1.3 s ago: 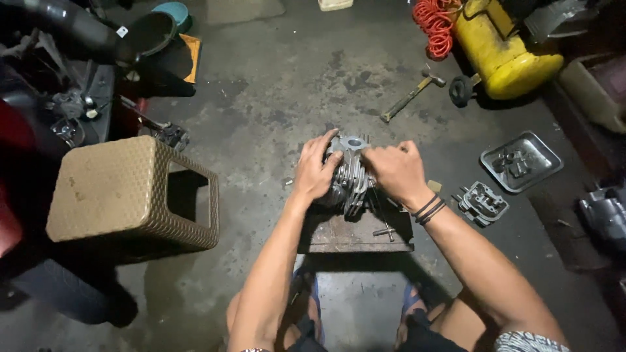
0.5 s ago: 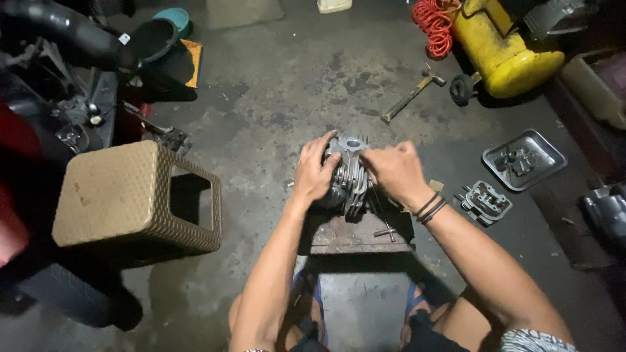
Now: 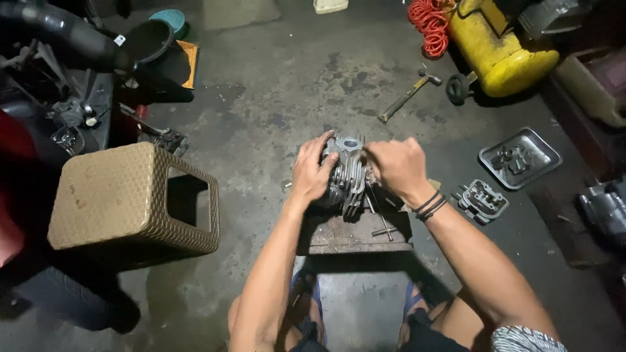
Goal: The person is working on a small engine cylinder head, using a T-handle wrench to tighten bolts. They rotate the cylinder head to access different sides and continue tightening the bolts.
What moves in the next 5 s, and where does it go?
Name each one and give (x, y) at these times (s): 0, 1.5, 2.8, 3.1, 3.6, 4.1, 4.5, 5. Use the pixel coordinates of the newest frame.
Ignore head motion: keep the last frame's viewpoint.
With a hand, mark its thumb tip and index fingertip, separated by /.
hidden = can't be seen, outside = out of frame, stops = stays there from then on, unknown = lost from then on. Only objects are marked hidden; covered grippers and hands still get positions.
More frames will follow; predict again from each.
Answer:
right hand: (370, 153)/(369, 150) (361, 150)/(366, 148) (367, 142)/(372, 139) (358, 147)/(369, 148) (362, 148)/(369, 145) (362, 154)/(370, 151) stops

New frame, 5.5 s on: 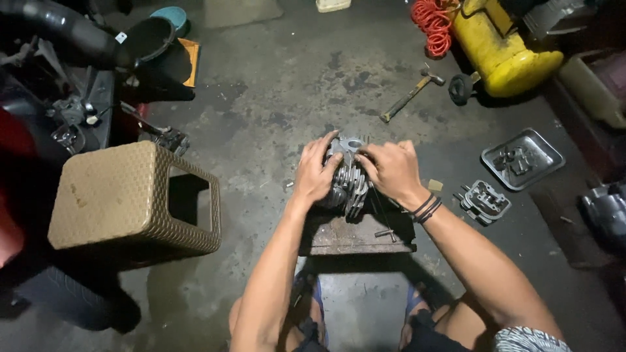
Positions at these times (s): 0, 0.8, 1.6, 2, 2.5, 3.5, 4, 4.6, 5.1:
right hand: (359, 158)/(364, 154) (359, 173)/(363, 167) (354, 165)/(358, 166) (354, 167)/(358, 166) (357, 161)/(359, 157) (359, 160)/(363, 155) (358, 163)/(362, 157) (365, 159)/(368, 154) (363, 160)/(366, 156)

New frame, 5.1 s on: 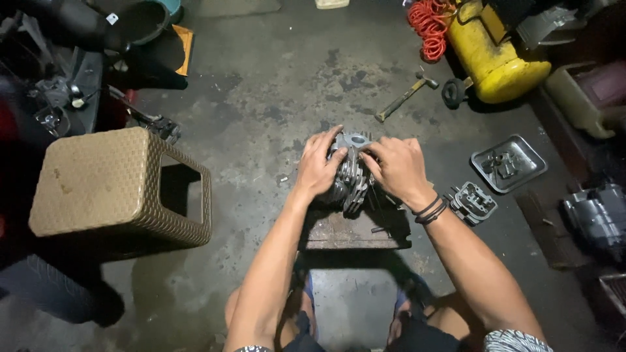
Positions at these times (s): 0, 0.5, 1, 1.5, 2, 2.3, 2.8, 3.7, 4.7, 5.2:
right hand: (363, 157)/(367, 153) (359, 163)/(366, 162) (359, 171)/(363, 165) (357, 175)/(359, 168) (379, 158)/(378, 154) (364, 165)/(367, 160) (360, 164)/(367, 163) (362, 160)/(369, 162) (361, 168)/(366, 164) (360, 172)/(361, 164)

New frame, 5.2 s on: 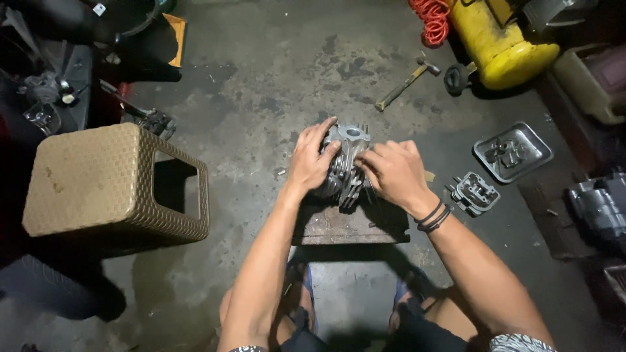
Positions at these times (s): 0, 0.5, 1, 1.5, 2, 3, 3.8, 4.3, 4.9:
right hand: (359, 166)/(361, 158) (376, 151)/(376, 146) (365, 156)/(370, 154) (358, 196)/(363, 188) (393, 154)/(387, 147) (379, 141)/(382, 134) (376, 144)/(384, 138) (376, 145)/(374, 143) (368, 155)/(374, 151)

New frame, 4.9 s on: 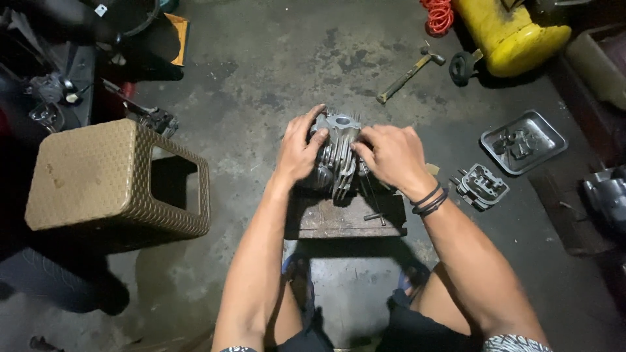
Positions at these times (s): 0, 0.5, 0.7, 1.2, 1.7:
right hand: (357, 146)/(364, 142) (355, 182)/(361, 179) (356, 185)/(360, 183) stops

